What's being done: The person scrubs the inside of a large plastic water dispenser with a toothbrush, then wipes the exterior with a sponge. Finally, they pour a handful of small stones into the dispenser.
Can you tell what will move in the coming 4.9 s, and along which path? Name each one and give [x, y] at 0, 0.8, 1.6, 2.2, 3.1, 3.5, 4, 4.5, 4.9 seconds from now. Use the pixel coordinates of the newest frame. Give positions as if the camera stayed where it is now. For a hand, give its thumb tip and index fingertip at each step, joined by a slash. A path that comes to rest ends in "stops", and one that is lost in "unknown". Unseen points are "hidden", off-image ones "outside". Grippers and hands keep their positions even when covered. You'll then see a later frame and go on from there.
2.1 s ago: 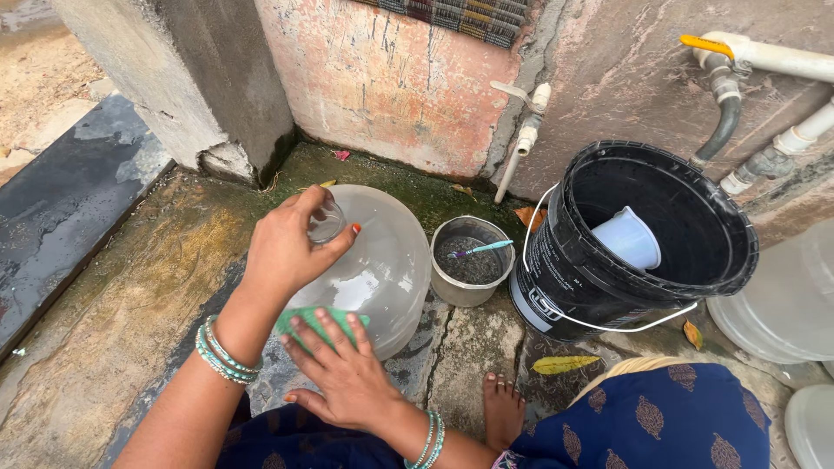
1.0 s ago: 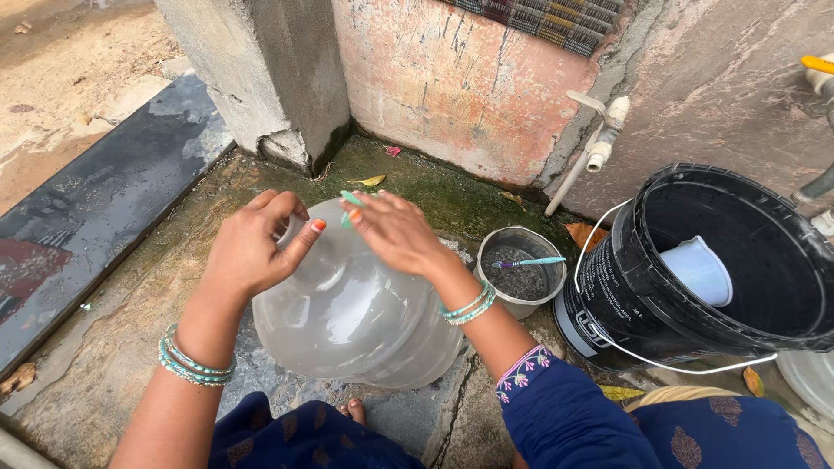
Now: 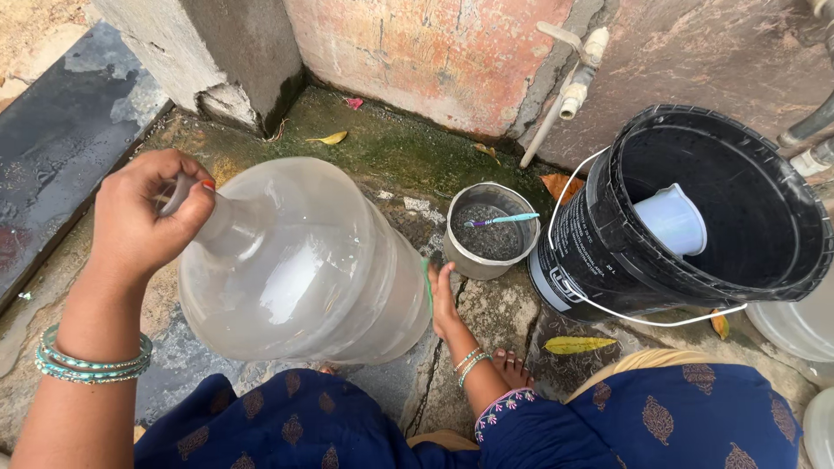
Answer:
large clear plastic water jug: [302, 263] [288, 260] [319, 270] [306, 264] [305, 276] [303, 281] [301, 274] [321, 271] [320, 261]
green scrub sponge: [427, 284] [430, 300] [314, 244] [382, 253] [452, 293] [327, 254] [451, 272] [329, 273] [456, 277]
left hand: [204, 192]/[198, 186] [149, 193]/[150, 187] [173, 189]/[165, 192] [132, 191]/[128, 195] [123, 190]/[125, 204] [133, 204]/[117, 215] [124, 198]/[107, 211] [196, 213]/[148, 225] [198, 206]/[177, 197]
right hand: [451, 258]/[425, 252] [447, 275]/[416, 286] [321, 272]/[313, 221] [366, 271]/[372, 237] [482, 278]/[458, 282] [334, 290]/[322, 241] [441, 280]/[444, 261] [323, 333]/[321, 266] [471, 277]/[467, 269]

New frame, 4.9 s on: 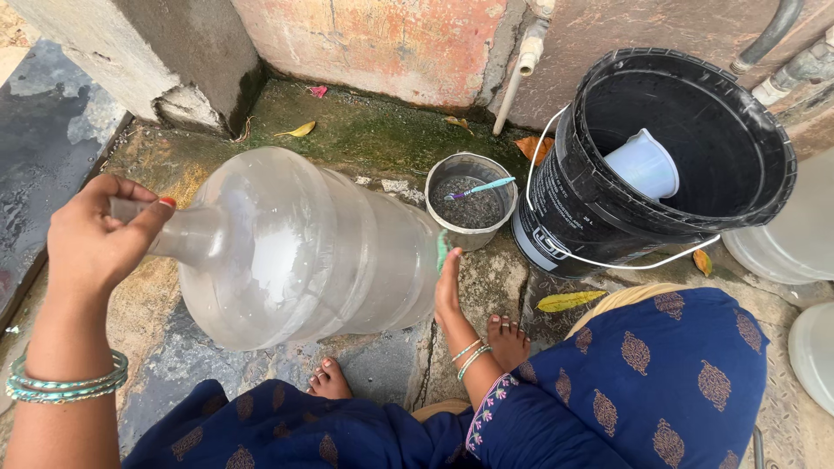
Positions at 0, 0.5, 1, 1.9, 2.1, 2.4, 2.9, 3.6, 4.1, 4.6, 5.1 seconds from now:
large clear plastic water jug: [302, 251] [304, 245] [301, 245] [291, 237] [292, 237] [292, 239] [282, 244] [274, 263] [287, 261] [281, 242] [294, 253]
green scrub sponge: [442, 250] [309, 279] [458, 254] [413, 191] [255, 282] [413, 262] [269, 238] [428, 245] [285, 303] [374, 224] [261, 157]
left hand: [167, 211]/[145, 205] [173, 210]/[147, 209] [159, 213]/[134, 217] [146, 205]/[122, 215] [150, 206]/[124, 216] [144, 212]/[117, 222] [128, 224]/[107, 238] [116, 230]/[65, 236] [148, 208]/[133, 213] [160, 199]/[142, 196] [225, 195]/[212, 189]
right hand: [456, 248]/[452, 242] [306, 337]/[298, 274] [460, 237]/[455, 241] [411, 182]/[406, 199] [302, 286]/[289, 242] [401, 258]/[421, 231] [285, 250]/[274, 210] [424, 238]/[414, 230] [284, 325]/[272, 285] [377, 242]/[375, 209] [260, 156]/[249, 143]

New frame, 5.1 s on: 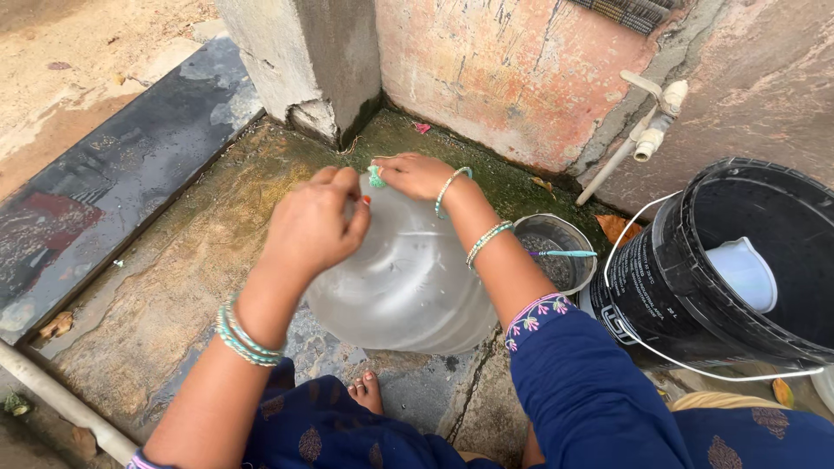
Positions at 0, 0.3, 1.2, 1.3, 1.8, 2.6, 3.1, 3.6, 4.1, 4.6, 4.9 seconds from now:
large clear plastic water jug: [397, 267] [390, 259] [404, 234] [412, 238] [403, 237] [391, 245] [381, 251] [388, 264] [407, 273] [409, 265] [402, 260]
green scrub sponge: [377, 176] [425, 213] [424, 274] [400, 290] [421, 293] [451, 252] [478, 328] [485, 277] [444, 266] [426, 285] [484, 274]
left hand: [359, 203]/[349, 195] [358, 183]/[349, 182] [409, 202]/[393, 183] [424, 203]/[407, 187] [398, 206]/[386, 189] [345, 210]/[330, 202] [313, 216]/[300, 209] [335, 212]/[316, 208] [373, 223]/[338, 214] [373, 220]/[352, 187] [352, 215]/[337, 184]
right hand: [378, 175]/[369, 162] [405, 239]/[396, 203] [389, 300]/[397, 258] [352, 324]/[353, 285] [393, 330]/[391, 286] [466, 296]/[465, 244] [521, 295]/[476, 297] [505, 281]/[489, 267] [415, 311]/[415, 254] [397, 334]/[408, 274] [496, 292]/[483, 267]

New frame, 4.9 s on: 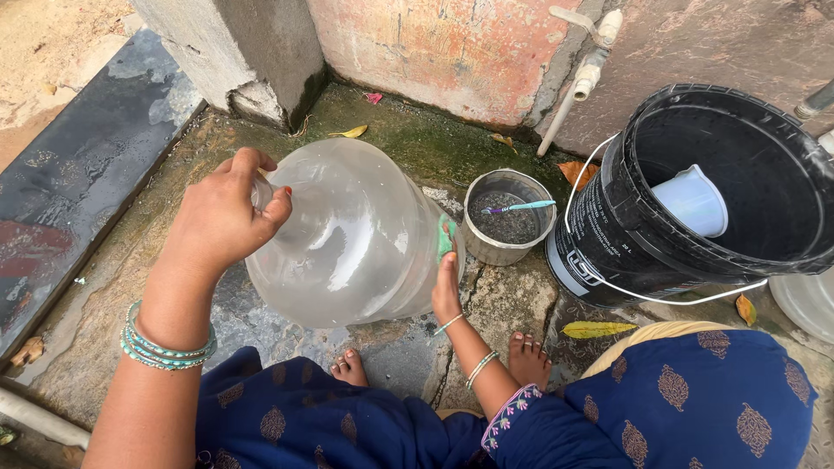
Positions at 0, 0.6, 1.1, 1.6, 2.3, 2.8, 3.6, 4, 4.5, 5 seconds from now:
large clear plastic water jug: [349, 234] [368, 223] [382, 238] [388, 247] [365, 236] [342, 245] [350, 250] [375, 258] [390, 267] [386, 259]
green scrub sponge: [447, 237] [405, 237] [423, 200] [426, 234] [459, 238] [421, 234] [434, 226] [432, 226] [448, 218] [438, 227]
left hand: [287, 195]/[267, 165] [335, 198]/[302, 159] [390, 194]/[355, 163] [401, 191]/[367, 152] [353, 174]/[327, 147] [302, 204]/[282, 169] [312, 205]/[292, 172] [387, 211]/[356, 166] [413, 237]/[401, 183] [398, 206]/[385, 144]
right hand: [459, 253]/[447, 231] [370, 278]/[398, 222] [367, 262]/[401, 185] [370, 288]/[403, 224] [452, 269]/[461, 220] [413, 284]/[425, 222] [441, 262]/[438, 212] [385, 284]/[416, 213] [403, 268]/[425, 207] [390, 284]/[417, 215]

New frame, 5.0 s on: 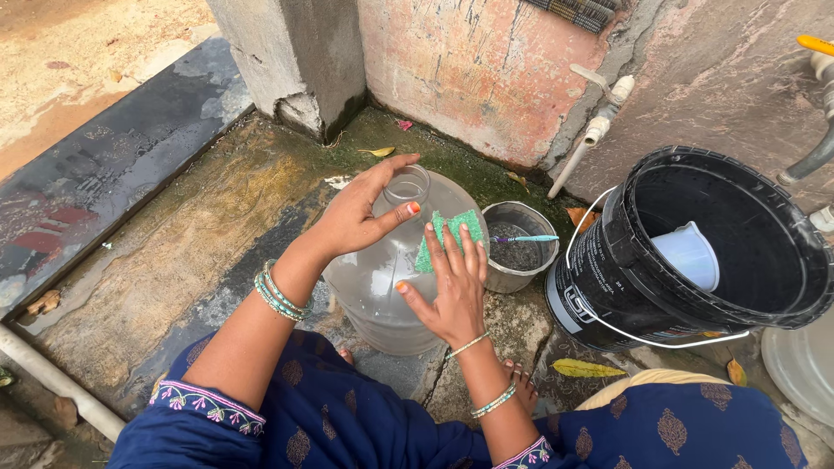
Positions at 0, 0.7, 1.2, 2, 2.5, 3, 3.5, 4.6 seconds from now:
large clear plastic water jug: [399, 258] [406, 254] [401, 258] [401, 257] [397, 257] [346, 237] [342, 247] [324, 256]
green scrub sponge: [448, 240] [399, 264] [454, 242] [420, 252] [479, 243] [378, 278] [425, 269] [439, 314]
left hand: [417, 212]/[414, 158] [417, 214]/[413, 158] [416, 214]/[412, 156] [411, 213]/[408, 157] [397, 206]/[392, 154] [308, 153]/[281, 128] [293, 175]/[275, 141] [239, 170]/[220, 151]
right hand: [397, 284]/[431, 227] [347, 314]/[366, 252] [440, 259]/[450, 232] [389, 282]/[391, 255] [479, 252]/[479, 236] [368, 307]/[363, 283] [406, 286]/[415, 264] [474, 289]/[442, 295]

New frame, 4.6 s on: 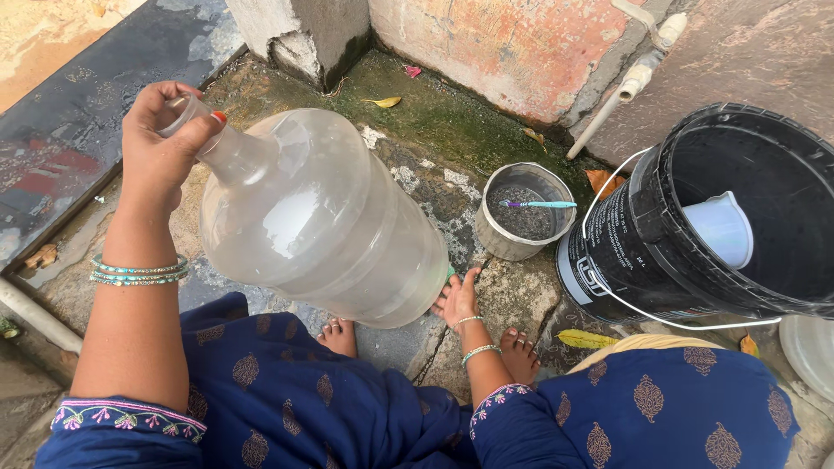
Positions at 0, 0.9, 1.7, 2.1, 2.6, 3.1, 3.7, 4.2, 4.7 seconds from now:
large clear plastic water jug: [319, 219] [334, 217] [336, 210] [329, 207] [335, 207] stops
green scrub sponge: [443, 279] [369, 224] [378, 223] [457, 234] [468, 236] [494, 238] [512, 229] [349, 209] [465, 241]
left hand: [218, 119]/[195, 97] [202, 120]/[175, 125] [199, 130]/[183, 132] [182, 129]/[170, 132] [198, 133]/[185, 137] [188, 124]/[167, 142] [206, 118]/[179, 137] [205, 130]/[178, 157] [202, 152]/[179, 155]
right hand: [482, 255]/[447, 259] [391, 263]/[382, 215] [367, 274]/[377, 220] [434, 239]/[452, 221] [452, 242]/[462, 231] [494, 219]/[496, 217] [499, 221]/[503, 217] [357, 235]/[362, 213] [475, 225]/[455, 223]

